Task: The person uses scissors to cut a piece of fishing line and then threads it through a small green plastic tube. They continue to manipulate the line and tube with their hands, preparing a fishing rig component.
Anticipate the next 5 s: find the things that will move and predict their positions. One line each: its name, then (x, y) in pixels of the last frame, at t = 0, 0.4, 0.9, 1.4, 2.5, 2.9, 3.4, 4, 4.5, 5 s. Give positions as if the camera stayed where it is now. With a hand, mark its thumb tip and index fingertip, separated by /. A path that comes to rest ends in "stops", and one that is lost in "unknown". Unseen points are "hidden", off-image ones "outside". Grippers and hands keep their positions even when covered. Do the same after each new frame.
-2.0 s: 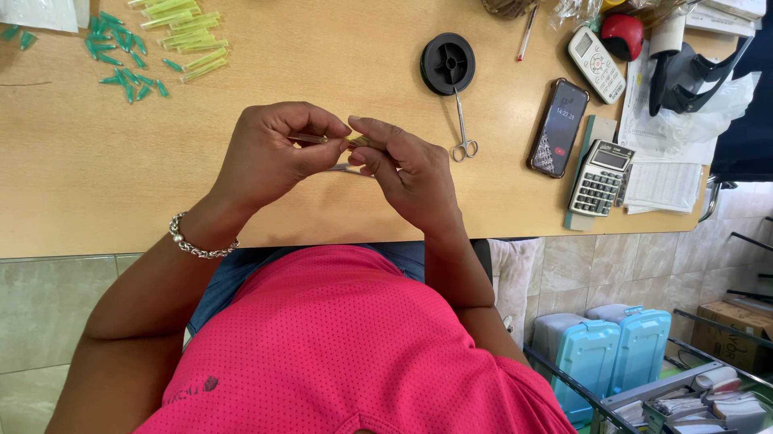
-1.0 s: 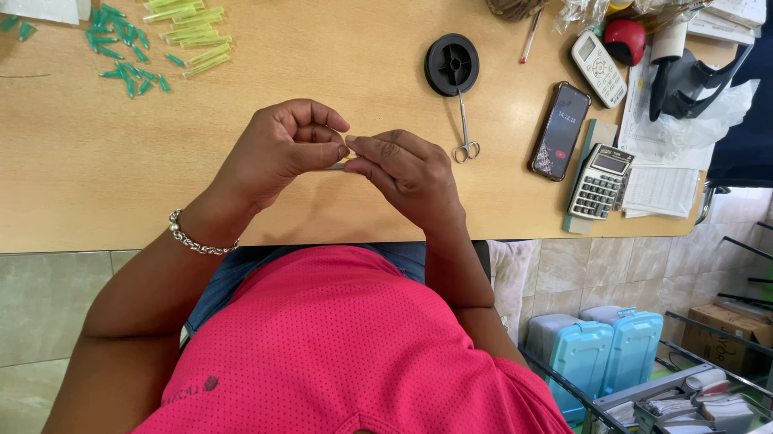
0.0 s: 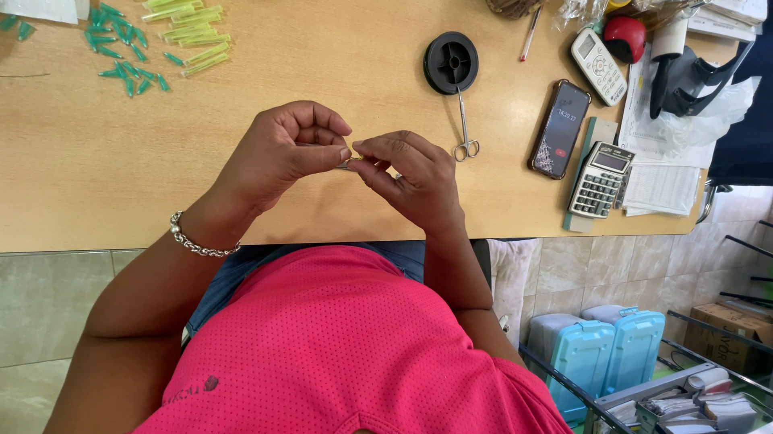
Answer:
yellow translucent plastic tube: (350, 149) (348, 148) (346, 144) (352, 148) (349, 142) (347, 142) (351, 141) (345, 137) (334, 130) (337, 127)
left hand: (349, 157)/(346, 132) (342, 147)/(351, 123) (339, 148)/(343, 118) (349, 155)/(343, 123) (343, 137)/(349, 134) (340, 135)/(346, 132) (340, 139)/(344, 136) (330, 132)/(339, 131) (323, 128)/(338, 126) (325, 126)/(334, 128)
right hand: (356, 159)/(360, 147) (360, 153)/(364, 145) (362, 147)/(365, 142) (355, 148)/(367, 138) (364, 139)/(371, 130) (372, 133)/(368, 140) (385, 137)/(372, 140) (376, 132)/(369, 140) (370, 126)/(356, 128) (366, 129)/(350, 133)

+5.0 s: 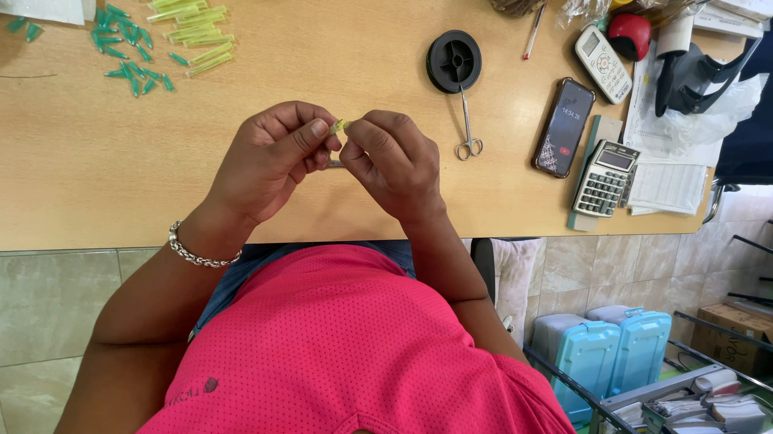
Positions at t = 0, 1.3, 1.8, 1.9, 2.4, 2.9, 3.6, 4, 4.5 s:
yellow translucent plastic tube: (337, 127) (339, 133) (341, 140) (341, 142) (343, 148) (344, 153) (344, 152) (339, 150) (333, 135)
left hand: (325, 125)/(334, 127) (333, 134)/(344, 127) (342, 142)/(346, 132) (339, 146)/(342, 136) (337, 154)/(343, 146) (339, 159)/(343, 153) (341, 155)/(348, 148) (338, 149)/(349, 131) (330, 135)/(328, 113)
right hand: (366, 128)/(350, 132) (357, 136)/(367, 147) (348, 141)/(366, 146) (347, 145)/(366, 147) (349, 155)/(371, 146) (344, 160)/(363, 146) (348, 149)/(361, 149) (344, 149)/(355, 155) (346, 136)/(345, 152)

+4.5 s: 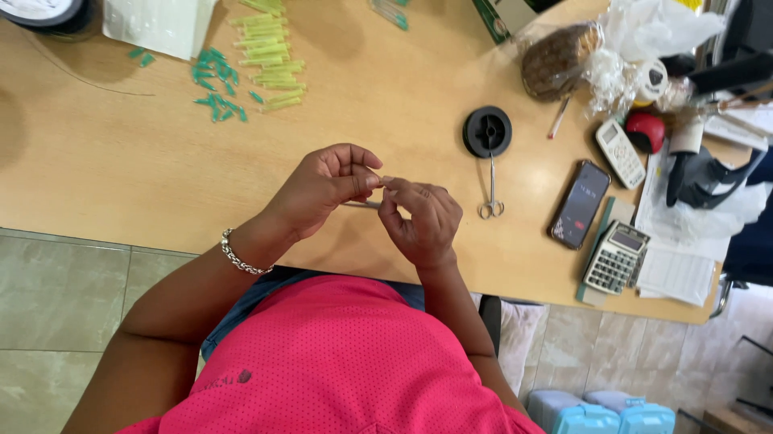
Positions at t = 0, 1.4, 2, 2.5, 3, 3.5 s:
needle with green plastic hub: hidden (362, 66) (431, 155) (376, 165) stops
clear plastic needle cap: hidden (362, 52) (369, 137) (371, 142) stops
black fishing line spool: (487, 131) (487, 131) (487, 131) (487, 131) (484, 86) (425, 163)
left hand: (377, 182)/(377, 163) (345, 129)/(338, 101) (335, 140)/(337, 138) (349, 138)/(349, 119) (357, 150)/(351, 129) (383, 174)/(378, 107)
right hand: (393, 186)/(391, 199) (374, 67)/(374, 62) (447, 159)/(451, 153) (415, 152)/(420, 144) (456, 104)/(515, 65) (399, 210)/(467, 127)

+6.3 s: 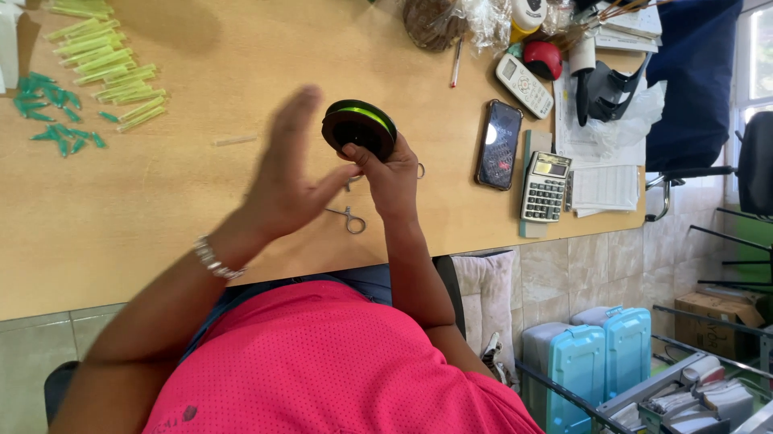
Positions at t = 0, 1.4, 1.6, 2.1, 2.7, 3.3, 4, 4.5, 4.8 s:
needle with green plastic hub: (285, 163) (285, 163) (285, 163) (285, 163) (285, 163) (285, 163) (282, 141) (279, 123) (222, 80)
black fishing line spool: (359, 131) (371, 80) stops
small steel scissors: (420, 170) (404, 156) (406, 148) (367, 136) (386, 146) (407, 157) stops
piece of yellow-green fishing line: hidden hidden hidden hidden (389, 135) (360, 156) (448, 235) (371, 188) (328, 162)
left hand: (342, 165)/(303, 96) (347, 120)/(348, 120) (344, 115)/(348, 116) (343, 114)/(347, 114) (379, 131)/(383, 130) (345, 159)/(357, 162) (296, 154)/(297, 152) (278, 127)/(280, 125) (227, 87)/(223, 71)
right hand: (349, 148)/(364, 132) (415, 183)/(419, 169) (404, 177)/(409, 168) (361, 154)/(365, 161) (379, 164)/(399, 132) (339, 170)/(371, 161) (444, 214)/(441, 211) (510, 113)/(504, 109) (436, 65)/(434, 64)

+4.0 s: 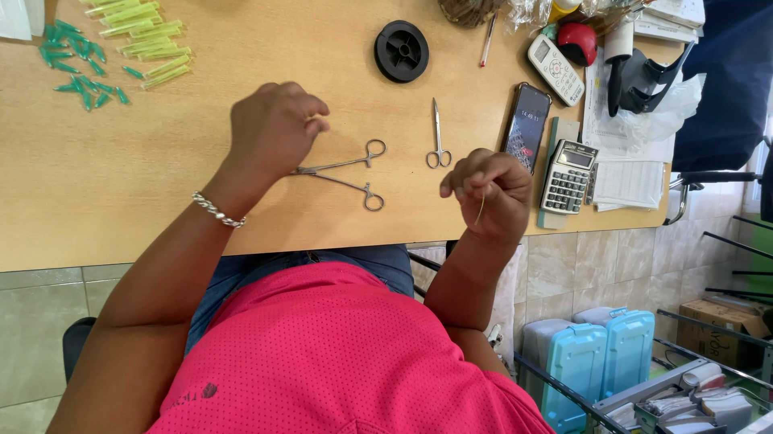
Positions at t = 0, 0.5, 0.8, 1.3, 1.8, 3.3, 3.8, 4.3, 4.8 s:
needle with green plastic hub: (306, 99) (308, 84) (254, 32) (238, 33) (238, 34) stops
piece of yellow-green fishing line: (481, 207) (403, 154) (359, 124) (292, 78) (277, 69) (281, 72) (280, 72) (281, 73) (275, 65)
left hand: (322, 119)/(323, 117) (306, 89)/(309, 87) (258, 40)/(255, 23) (239, 35)/(234, 21) (240, 37)/(234, 21) (246, 41)/(240, 27) stops
right hand: (479, 185)/(475, 183) (552, 87)/(547, 81) (483, 26)/(482, 24) (300, 76)/(302, 76) (295, 79)/(293, 80) (299, 77)/(297, 84) (299, 78)/(297, 84) (299, 79)/(298, 84) (284, 81)/(288, 74)

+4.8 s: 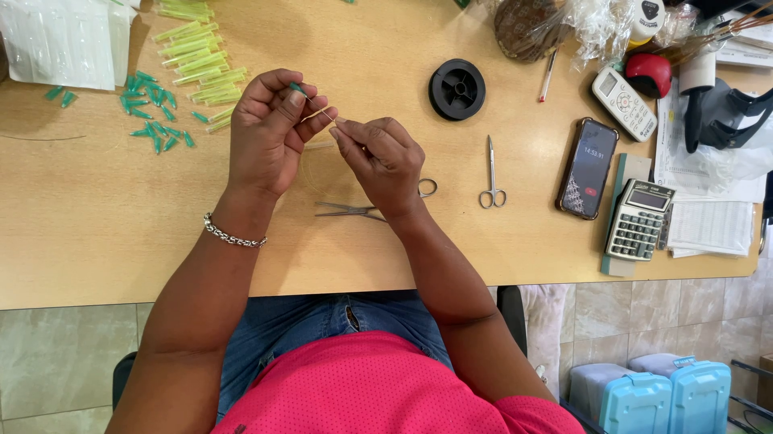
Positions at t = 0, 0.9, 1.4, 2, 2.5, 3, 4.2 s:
needle with green plastic hub: (298, 90) (281, 79) (275, 77) (282, 81) (309, 94) (353, 143) (348, 141)
piece of yellow-green fishing line: (329, 116) (329, 119) (326, 124) (326, 121) (334, 128) (370, 116) (429, 87)
left hand: (302, 95)/(298, 82) (286, 83)/(274, 60) (282, 82)/(267, 59) (288, 85)/(272, 61) (312, 100)/(297, 73) (352, 149)/(348, 108) (346, 146)/(352, 133)
right hand: (336, 131)/(342, 125) (339, 131)/(341, 130) (337, 137)/(344, 115) (336, 136)/(340, 130) (332, 139)/(348, 125) (391, 107)/(391, 108) (450, 83)/(448, 85)

